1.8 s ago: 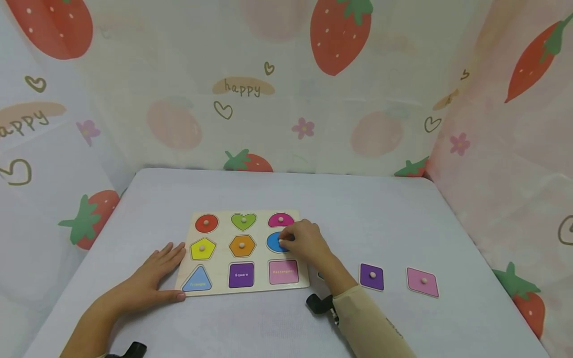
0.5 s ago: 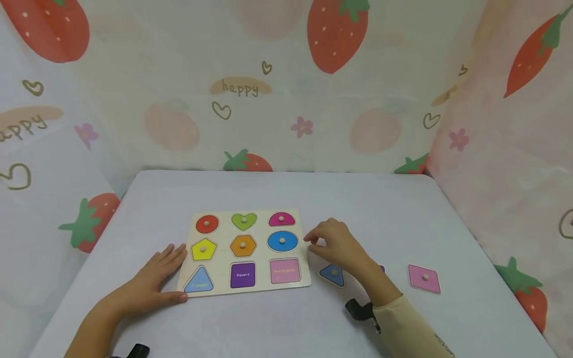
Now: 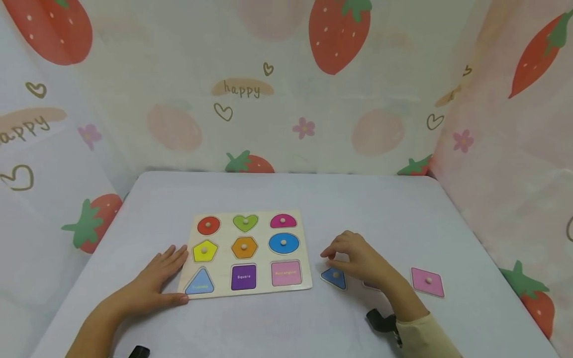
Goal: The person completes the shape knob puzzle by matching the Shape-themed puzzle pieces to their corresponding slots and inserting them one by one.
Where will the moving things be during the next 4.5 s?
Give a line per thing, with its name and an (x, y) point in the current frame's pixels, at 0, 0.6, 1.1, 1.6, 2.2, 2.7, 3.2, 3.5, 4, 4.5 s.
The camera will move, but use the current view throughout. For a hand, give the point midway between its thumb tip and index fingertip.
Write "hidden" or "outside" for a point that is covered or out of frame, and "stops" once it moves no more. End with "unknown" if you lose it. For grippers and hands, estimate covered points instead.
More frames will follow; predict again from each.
light blue triangle puzzle piece: (335, 276) (334, 277) (334, 277) (334, 278) (329, 274) (311, 263) (281, 258) (262, 256) (237, 260) (216, 266)
right hand: (319, 256) (324, 266) (327, 270) (326, 270) (323, 267) (306, 258) (277, 257) (261, 254) (238, 256) (216, 260)

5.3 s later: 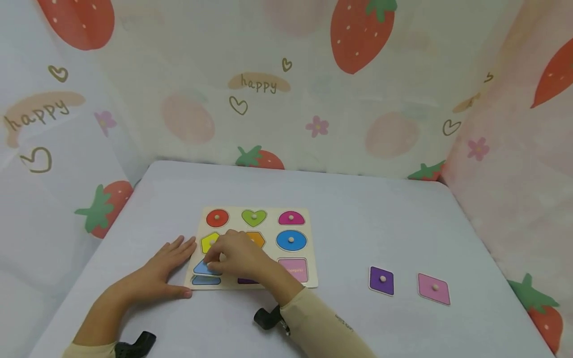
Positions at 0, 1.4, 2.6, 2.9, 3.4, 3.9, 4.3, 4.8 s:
right hand: (209, 260) (205, 267) (226, 255) (240, 253) (277, 246) (313, 246) (335, 246) (359, 251)

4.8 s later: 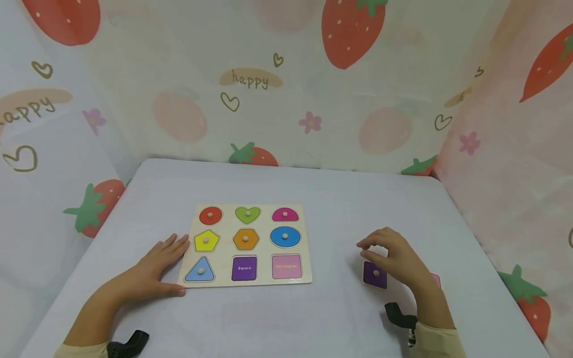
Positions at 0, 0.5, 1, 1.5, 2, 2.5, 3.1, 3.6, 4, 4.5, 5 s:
purple square puzzle piece: (374, 274) (374, 274) (374, 274) (375, 275) (372, 265) (365, 255) (337, 253) (305, 251) (283, 251) (263, 256) (248, 262)
right hand: (353, 246) (363, 257) (364, 267) (365, 266) (363, 259) (358, 249) (330, 247) (300, 245) (278, 246) (260, 249) (246, 255)

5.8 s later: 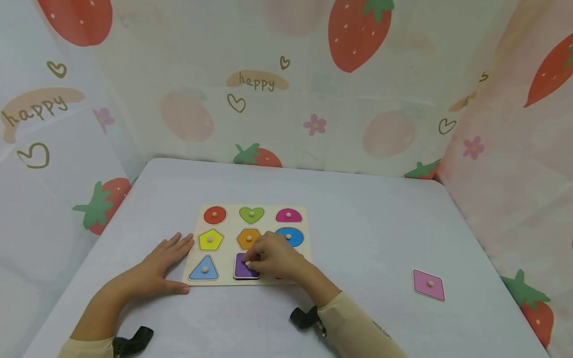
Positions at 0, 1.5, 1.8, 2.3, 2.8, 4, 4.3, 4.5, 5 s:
right hand: (245, 259) (245, 260) (247, 260) (272, 249) (300, 244) (391, 259) (404, 264) (411, 267) (416, 273)

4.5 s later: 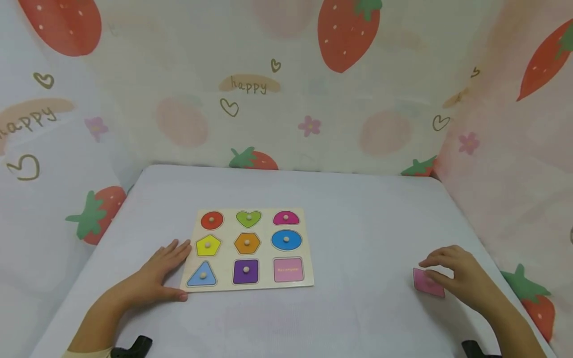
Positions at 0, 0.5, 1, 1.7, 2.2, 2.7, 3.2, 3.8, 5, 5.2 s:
pink rectangle puzzle piece: (429, 282) (429, 282) (429, 282) (430, 282) (426, 270) (405, 256) (374, 247) (343, 245) (296, 260) (292, 262)
right hand: (410, 266) (415, 271) (413, 277) (415, 275) (411, 264) (392, 249) (364, 242) (336, 238) (292, 254) (288, 255)

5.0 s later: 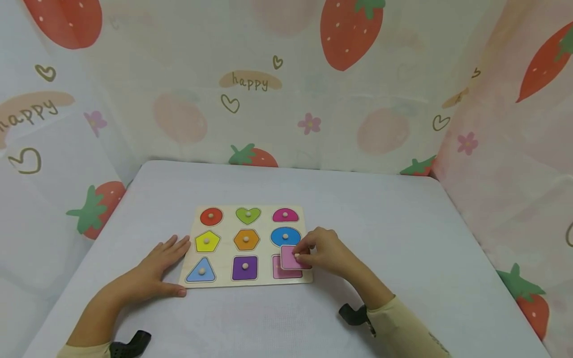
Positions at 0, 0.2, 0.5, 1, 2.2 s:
pink rectangle puzzle piece: (295, 258) (291, 259) (288, 263) stops
right hand: (291, 251) (287, 252) (283, 256) (282, 258) (281, 260)

